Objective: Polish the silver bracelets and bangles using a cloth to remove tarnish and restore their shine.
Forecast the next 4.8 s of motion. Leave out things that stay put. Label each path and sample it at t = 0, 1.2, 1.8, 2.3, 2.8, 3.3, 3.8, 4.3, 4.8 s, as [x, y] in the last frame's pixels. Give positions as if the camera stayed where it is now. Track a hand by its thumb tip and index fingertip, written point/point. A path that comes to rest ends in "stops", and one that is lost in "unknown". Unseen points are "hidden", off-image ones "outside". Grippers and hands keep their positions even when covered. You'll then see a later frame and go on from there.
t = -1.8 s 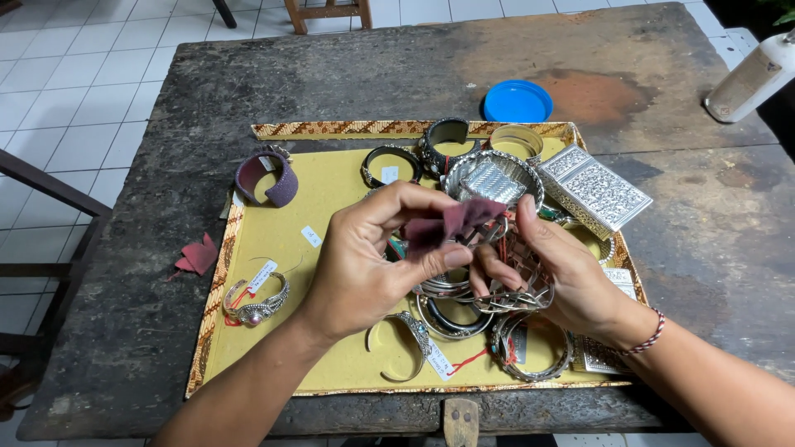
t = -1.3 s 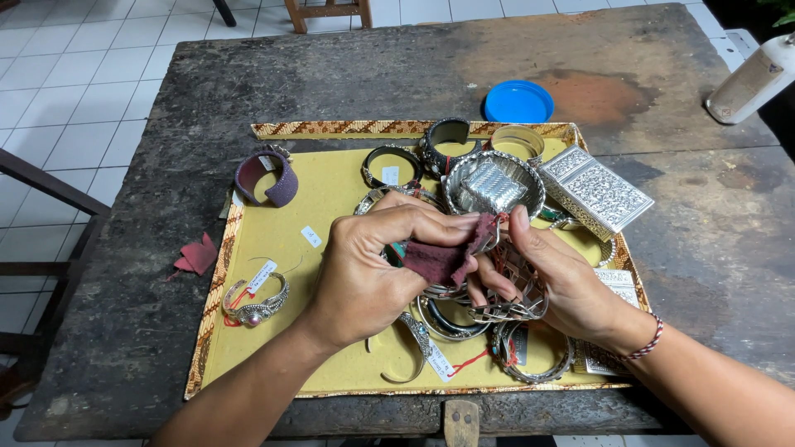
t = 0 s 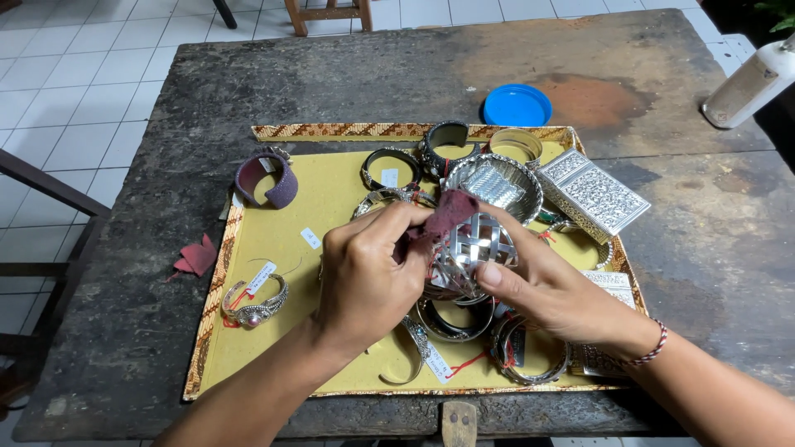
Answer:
maroon polishing cloth: [447, 216] [480, 265] [494, 284] [475, 272] [460, 261] [503, 276] [488, 300] [468, 295] [458, 301]
woven silver cuff with gemstones: [472, 252] [498, 276] [489, 309] [487, 299] [480, 289] [485, 310] [513, 302] [500, 296] [498, 292]
left hand: [420, 230]/[427, 223] [446, 270]/[495, 210] [456, 256]/[506, 242] [470, 252]/[494, 230] [443, 248]/[478, 217] [464, 272]/[512, 249] [481, 283]/[510, 270] [460, 270]/[487, 265] [488, 295]/[484, 271]
right hand: [484, 269]/[462, 202] [510, 228]/[464, 300] [523, 210]/[483, 309] [498, 216]/[486, 319] [477, 298]/[462, 283] [492, 316]/[495, 307] [516, 319]/[518, 302] [497, 294]/[486, 224] [489, 311]/[452, 250]

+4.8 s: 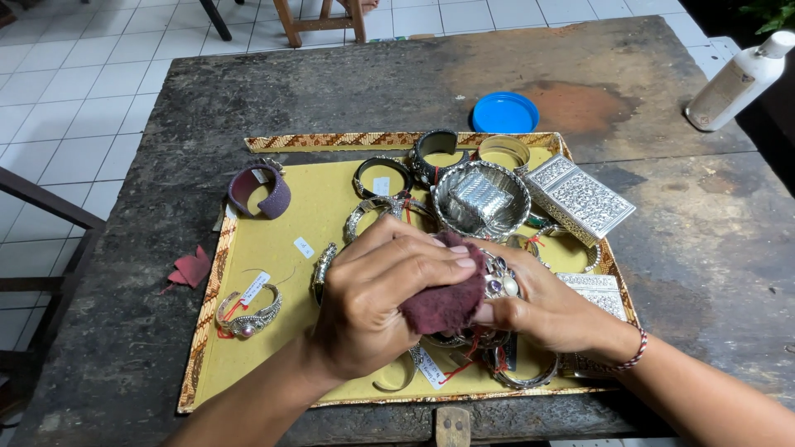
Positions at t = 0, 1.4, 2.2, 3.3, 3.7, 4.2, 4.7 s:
maroon polishing cloth: [445, 298] [450, 303] [463, 287] [470, 271] [490, 276] [471, 292] [484, 291]
woven silver cuff with gemstones: [487, 291] [488, 291] [497, 284] [500, 286] [500, 302] [512, 281] [506, 304]
left hand: [473, 292]/[469, 269] [460, 270]/[453, 276] [449, 270]/[475, 253] [436, 246]/[468, 233] [456, 270]/[489, 229] [436, 277]/[479, 264] [434, 258]/[487, 250]
right hand: [477, 309]/[442, 251] [491, 315]/[435, 266] [490, 293]/[454, 264] [476, 310]/[459, 248] [474, 321]/[478, 281] [508, 313]/[455, 245] [500, 319]/[462, 265]

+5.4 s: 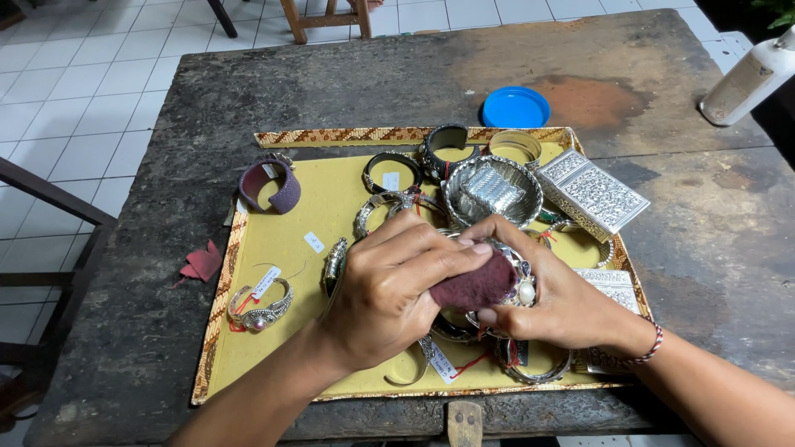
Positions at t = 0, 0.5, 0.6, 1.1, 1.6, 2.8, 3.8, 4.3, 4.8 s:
maroon polishing cloth: [477, 282] [479, 285] [477, 288] [428, 219] [469, 247] [462, 280] [469, 263] [465, 262] [465, 280]
woven silver cuff with gemstones: [512, 281] [513, 285] [511, 285] [480, 271] [493, 269] [505, 281] [501, 283] [505, 273] [490, 309]
left hand: [466, 257]/[483, 248] [450, 259]/[503, 244] [443, 257]/[496, 247] [414, 228]/[439, 185] [467, 259]/[485, 223] [434, 255]/[471, 255] [445, 258]/[479, 226] [419, 272]/[477, 224] [428, 267]/[478, 246]
right hand: [484, 315]/[466, 255] [492, 319]/[476, 271] [493, 321]/[472, 268] [469, 300]/[445, 252] [483, 282]/[457, 256] [490, 289]/[504, 289] [484, 284]/[474, 283] [505, 269]/[484, 275] [478, 301]/[491, 297]

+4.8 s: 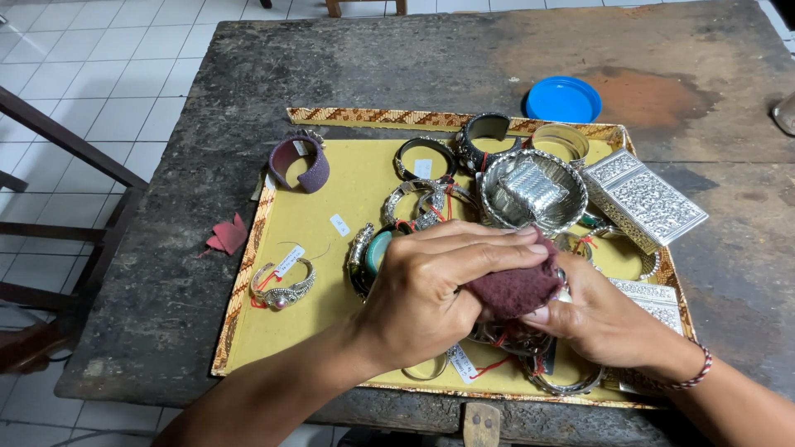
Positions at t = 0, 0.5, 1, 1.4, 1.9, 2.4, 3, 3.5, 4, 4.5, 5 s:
maroon polishing cloth: [518, 284] [508, 267] [484, 273] [508, 290] [511, 277] [522, 281] [505, 270] [527, 249] [483, 217] [493, 223] [540, 244]
woven silver cuff with gemstones: [534, 315] [501, 304] [509, 294] [533, 305] [535, 301] [563, 291] [558, 286] [563, 288] [541, 289] [533, 299] [563, 291]
left hand: [475, 266]/[539, 250] [463, 243]/[526, 223] [476, 247]/[494, 237] [456, 268]/[524, 255] [456, 268]/[539, 249] [503, 268]/[543, 261] [523, 276]/[518, 264] [525, 274]/[555, 220] [471, 215]/[490, 167] [481, 223]/[496, 206] [518, 271]/[550, 221]
right hand: [524, 306]/[534, 302] [524, 301]/[488, 266] [537, 319]/[495, 223] [526, 327]/[498, 231] [520, 316]/[506, 223] [564, 310]/[500, 237] [572, 302]/[498, 230] [585, 287]/[520, 285] [548, 297]/[506, 314] [537, 313]/[481, 272] [583, 278]/[523, 301]

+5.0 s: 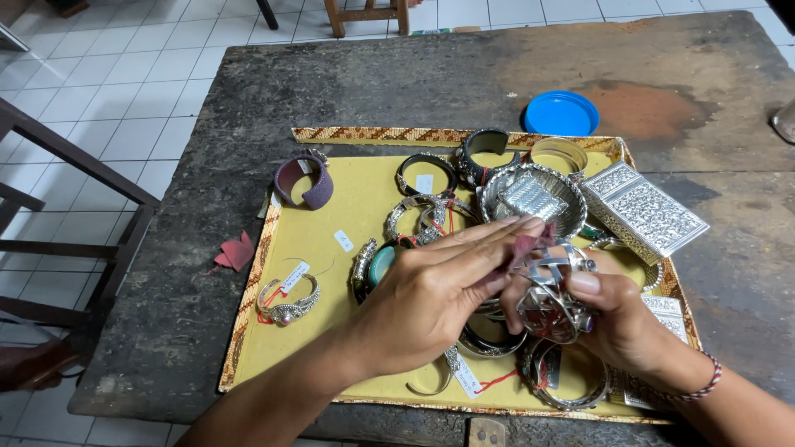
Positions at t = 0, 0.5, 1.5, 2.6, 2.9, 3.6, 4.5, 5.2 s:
maroon polishing cloth: [528, 247] [533, 287] [519, 289] [560, 268] [559, 274] [526, 252] [521, 260] [474, 227]
woven silver cuff with gemstones: [554, 293] [552, 317] [556, 309] [583, 308] [591, 304] [536, 302] [532, 309] [501, 273]
left hand: [507, 274]/[537, 225] [501, 282]/[561, 254] [535, 299]/[540, 281] [522, 288]/[562, 239] [526, 276]/[554, 244] [480, 244]/[525, 225] [501, 267]/[529, 232] [447, 242]/[478, 218]
right hand: [571, 280]/[517, 304] [564, 303]/[513, 327] [563, 290]/[520, 325] [612, 266]/[526, 327] [622, 239]/[528, 253] [543, 254]/[526, 280] [563, 239]/[529, 322] [537, 298]/[489, 232]

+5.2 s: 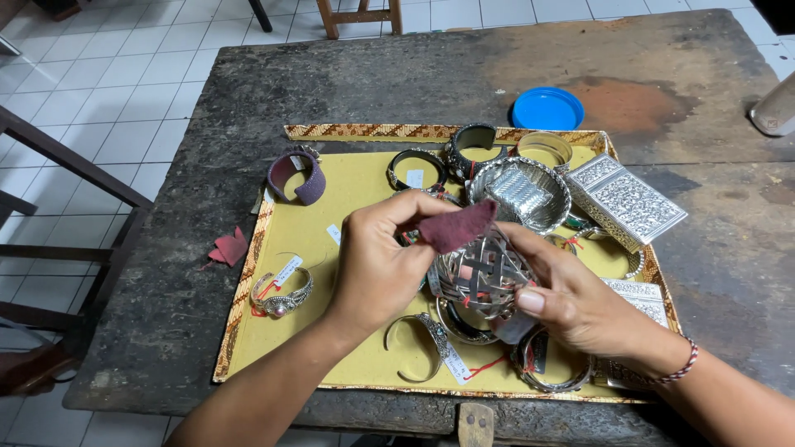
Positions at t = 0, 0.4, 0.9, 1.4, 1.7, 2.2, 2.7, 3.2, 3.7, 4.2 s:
maroon polishing cloth: [457, 226] [433, 224] [518, 273] [532, 276] [506, 270] [507, 251] [477, 248] [485, 252] [487, 247] [482, 257]
woven silver cuff with gemstones: [484, 271] [490, 266] [523, 294] [530, 300] [520, 281] [517, 275] [502, 266] [507, 274] [491, 282] [481, 293]
left hand: [431, 241]/[461, 217] [420, 238]/[441, 206] [503, 272]/[524, 228] [486, 260]/[543, 233] [498, 267]/[508, 227] [523, 300]/[506, 209] [424, 233]/[476, 224] [437, 240]/[478, 229] [429, 250]/[489, 218] [443, 247]/[501, 228]
right hand: [519, 294]/[474, 231] [520, 283]/[488, 252] [541, 278]/[486, 229] [565, 274]/[488, 276] [541, 268]/[489, 287] [526, 255]/[495, 296] [522, 245]/[481, 222] [525, 251]/[498, 277] [512, 274]/[488, 288] [501, 272]/[516, 294]

